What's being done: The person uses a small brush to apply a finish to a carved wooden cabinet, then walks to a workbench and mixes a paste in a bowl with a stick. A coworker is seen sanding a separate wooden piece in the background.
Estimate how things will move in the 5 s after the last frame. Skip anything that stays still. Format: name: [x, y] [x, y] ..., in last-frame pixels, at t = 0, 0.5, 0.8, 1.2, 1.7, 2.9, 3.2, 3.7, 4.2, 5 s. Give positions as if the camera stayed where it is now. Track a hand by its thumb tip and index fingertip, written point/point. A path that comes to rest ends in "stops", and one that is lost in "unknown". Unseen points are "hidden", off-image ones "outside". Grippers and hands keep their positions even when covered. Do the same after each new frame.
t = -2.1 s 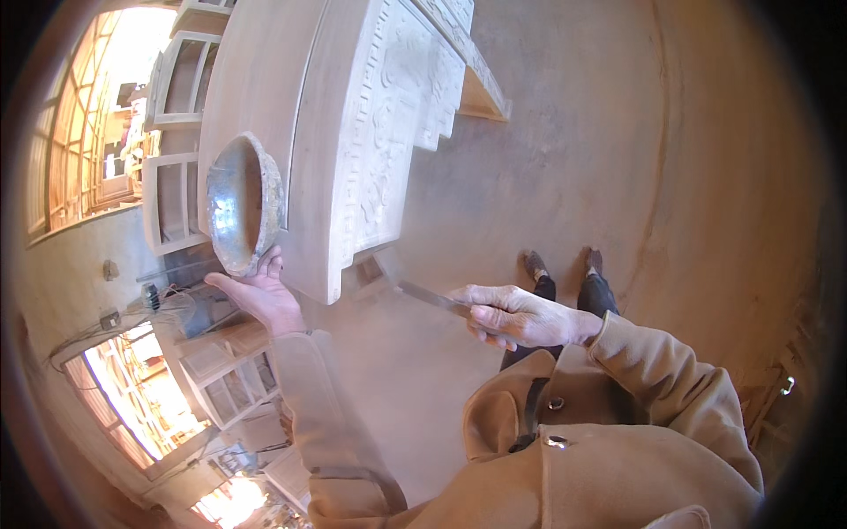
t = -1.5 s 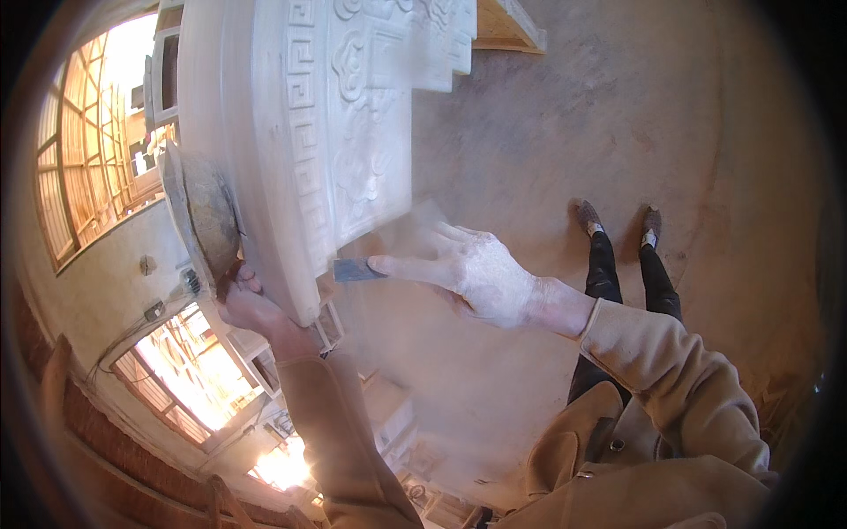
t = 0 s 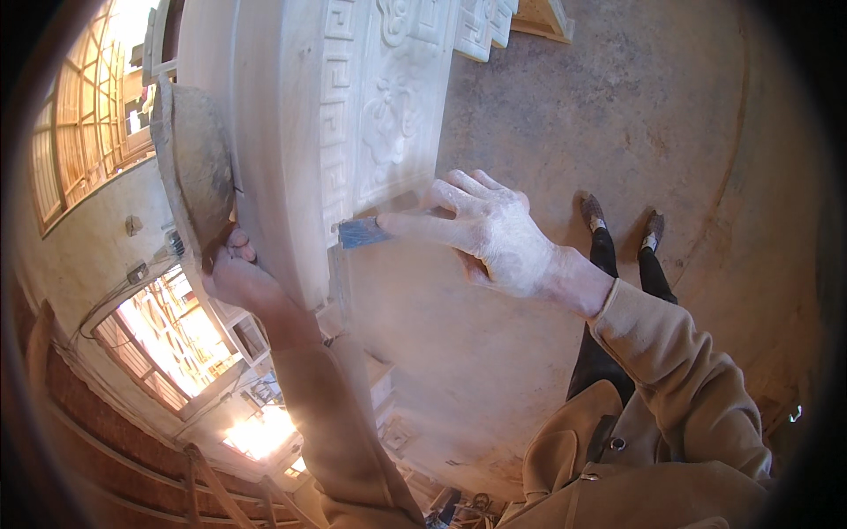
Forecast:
narrow metal putty knife: [404, 231] [390, 259] [381, 259] [376, 260] [370, 271] [370, 275] [394, 274] [458, 290] [414, 177] [430, 177]
right hand: [478, 254]/[391, 222] [425, 296]/[387, 255] [409, 309]/[378, 256] [403, 307]/[375, 257] [379, 323]/[364, 266] [398, 309]/[368, 261] [422, 306]/[390, 268] [422, 239]/[423, 226] [335, 221]/[376, 194] [382, 208]/[392, 196]

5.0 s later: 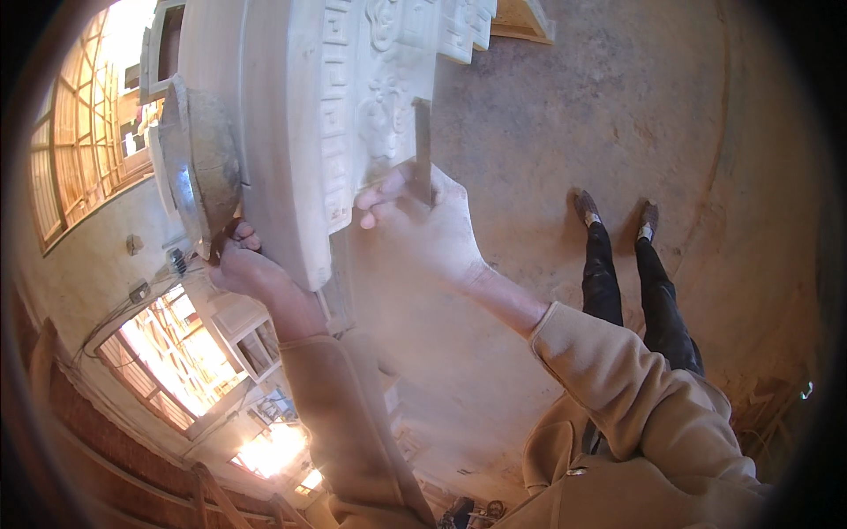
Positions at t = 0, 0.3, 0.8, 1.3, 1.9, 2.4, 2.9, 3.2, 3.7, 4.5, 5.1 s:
narrow metal putty knife: [422, 169] [412, 178] [394, 168] [398, 165] [401, 167] [449, 216] [639, 242] [744, 257] [732, 258] [730, 229] [730, 252]
left hand: [232, 237]/[231, 221] [231, 238]/[229, 221] [232, 238]/[231, 222] [235, 237]/[230, 224] [233, 237]/[219, 218] [232, 227]/[218, 213] [233, 228]/[234, 222] [363, 240]/[361, 251] [349, 180]/[344, 177] [365, 183]/[358, 177] [401, 191]/[375, 189]
right hand: [379, 201]/[388, 189] [376, 211]/[381, 210] [338, 221]/[362, 201] [346, 216]/[361, 203] [351, 207]/[362, 206] [416, 245]/[424, 240] [621, 274]/[617, 264] [734, 246]/[732, 256] [722, 249]/[721, 266] [715, 232]/[719, 241] [716, 253]/[717, 265]

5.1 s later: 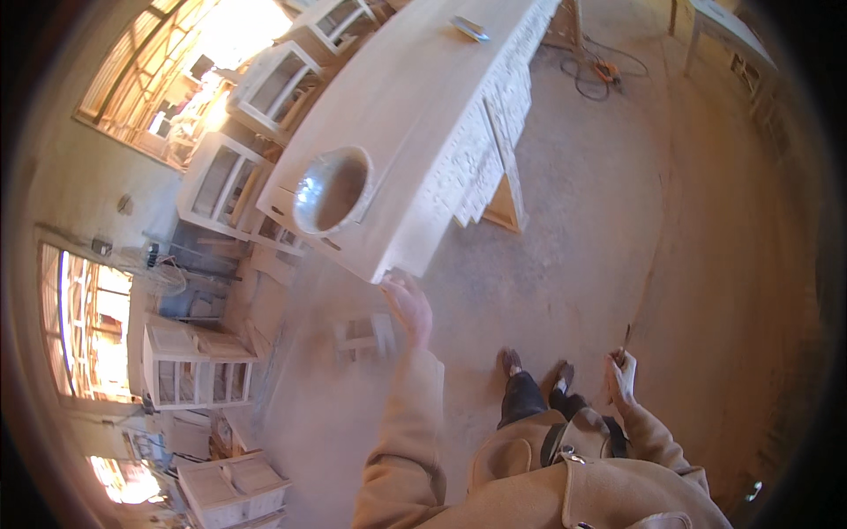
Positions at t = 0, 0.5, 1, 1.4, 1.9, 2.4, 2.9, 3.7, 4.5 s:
narrow metal putty knife: [621, 354] [620, 372] [619, 372] [620, 374] [622, 370] [622, 370] [621, 366] [614, 359] [615, 370]
left hand: [406, 282]/[388, 277] [402, 289]/[394, 265] [375, 294]/[384, 255] [381, 288]/[381, 263] [383, 268]/[381, 278] [379, 262]/[374, 269] [380, 262]/[379, 272] [383, 260]/[380, 259] [387, 267]/[391, 280]

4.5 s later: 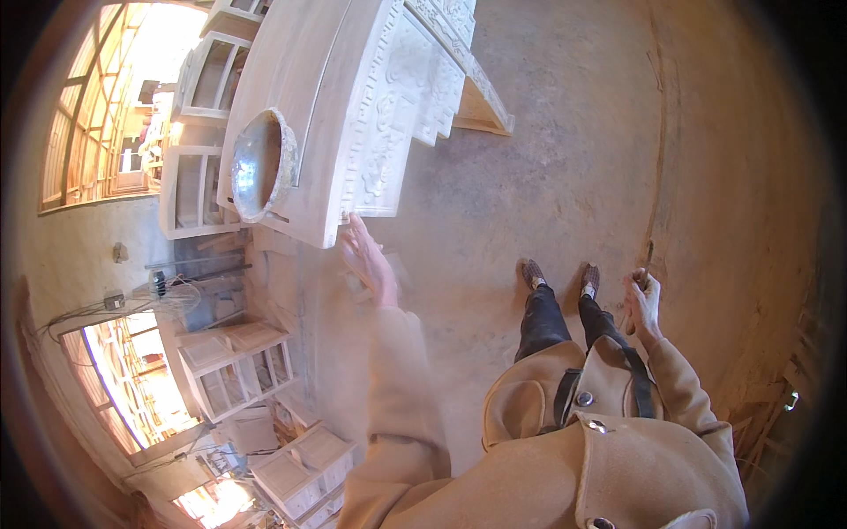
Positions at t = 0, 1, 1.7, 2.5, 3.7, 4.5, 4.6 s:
narrow metal putty knife: [642, 278] [659, 286] [659, 284] [656, 281] [657, 278] [596, 224] [588, 221]
left hand: [354, 219]/[365, 230] [336, 214]/[356, 225] [369, 237]/[358, 228] [354, 238]/[347, 227] [364, 219]/[366, 227] [387, 203]/[381, 205] [393, 201]/[386, 203]
right hand: [628, 275]/[631, 284] [645, 282]/[649, 290] [646, 281]/[649, 290] [643, 277]/[644, 287] [643, 276]/[647, 287] [582, 231]/[589, 233] [575, 230]/[581, 232]

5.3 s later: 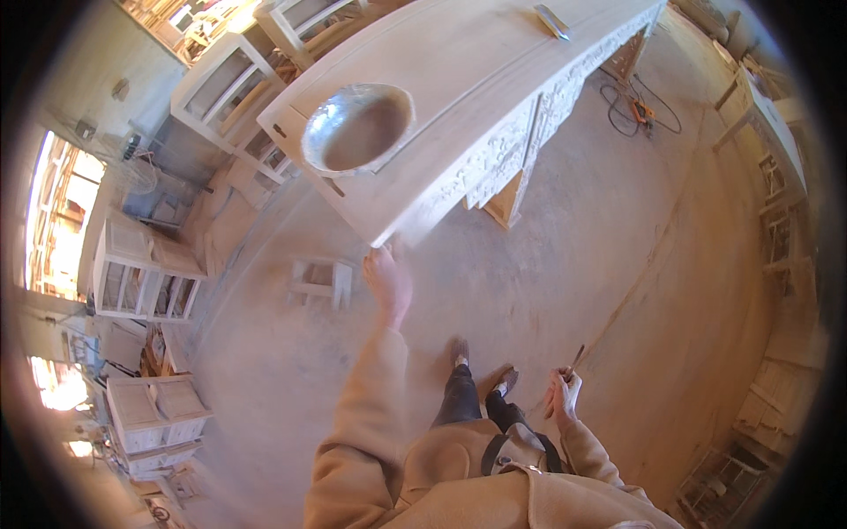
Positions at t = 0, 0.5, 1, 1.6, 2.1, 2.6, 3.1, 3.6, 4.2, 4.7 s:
narrow metal putty knife: [568, 374] [578, 390] [588, 402] [588, 406] [571, 401] [475, 374] [396, 390] [360, 387] [332, 373] [324, 383]
left hand: [398, 236]/[391, 244] [381, 224]/[376, 230] [372, 222]/[363, 226] [426, 359]/[426, 365] [464, 401]/[451, 406] [458, 386]/[451, 386] [380, 393]/[378, 393] [353, 395]/[357, 398] [328, 382]/[331, 388] [310, 383]/[312, 388]
right hand: [555, 370]/[556, 377] [566, 385]/[568, 392] [578, 394]/[579, 403] [580, 400]/[579, 404] [561, 396]/[560, 404] [456, 378]/[467, 384] [380, 396]/[396, 397] [349, 396]/[360, 396] [324, 380]/[332, 382] [312, 384]/[319, 391]

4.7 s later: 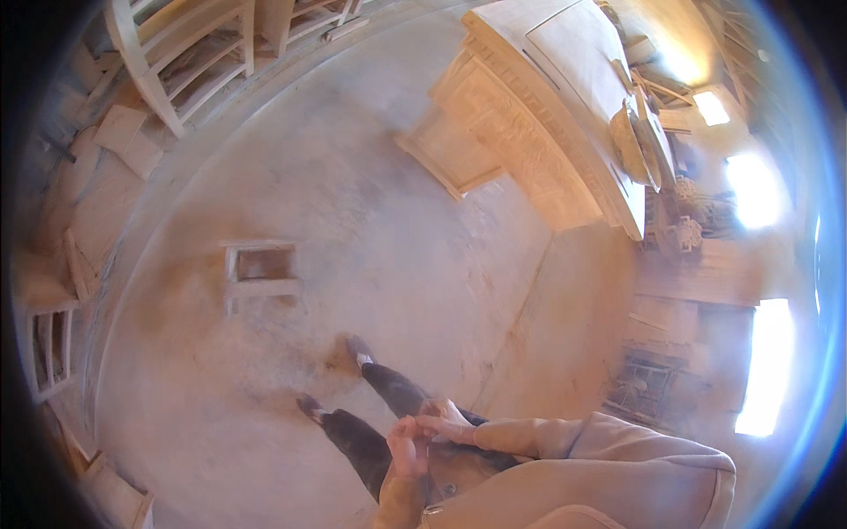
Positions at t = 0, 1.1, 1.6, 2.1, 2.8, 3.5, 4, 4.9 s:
metal bowl of brown filler paste: [637, 145] [637, 145] [637, 145] [637, 145] [637, 145] [624, 140] [672, 205] [592, 357]
narrow metal putty knife: [429, 409] [336, 425] [339, 417] [400, 392] [481, 399] [501, 383] [592, 378] [564, 391]
left hand: [408, 419]/[417, 422] [325, 447]/[331, 456] [299, 421]/[307, 450] [337, 409]/[341, 402] [506, 259]/[493, 264] [594, 128]/[583, 130] [636, 201]/[627, 196] [562, 342]/[555, 331]
right hand: [415, 419]/[421, 421] [325, 435]/[331, 439] [326, 424]/[331, 425] [389, 392]/[388, 399] [473, 391]/[470, 394] [494, 373]/[492, 379] [589, 371]/[596, 369] [558, 403]/[565, 380]

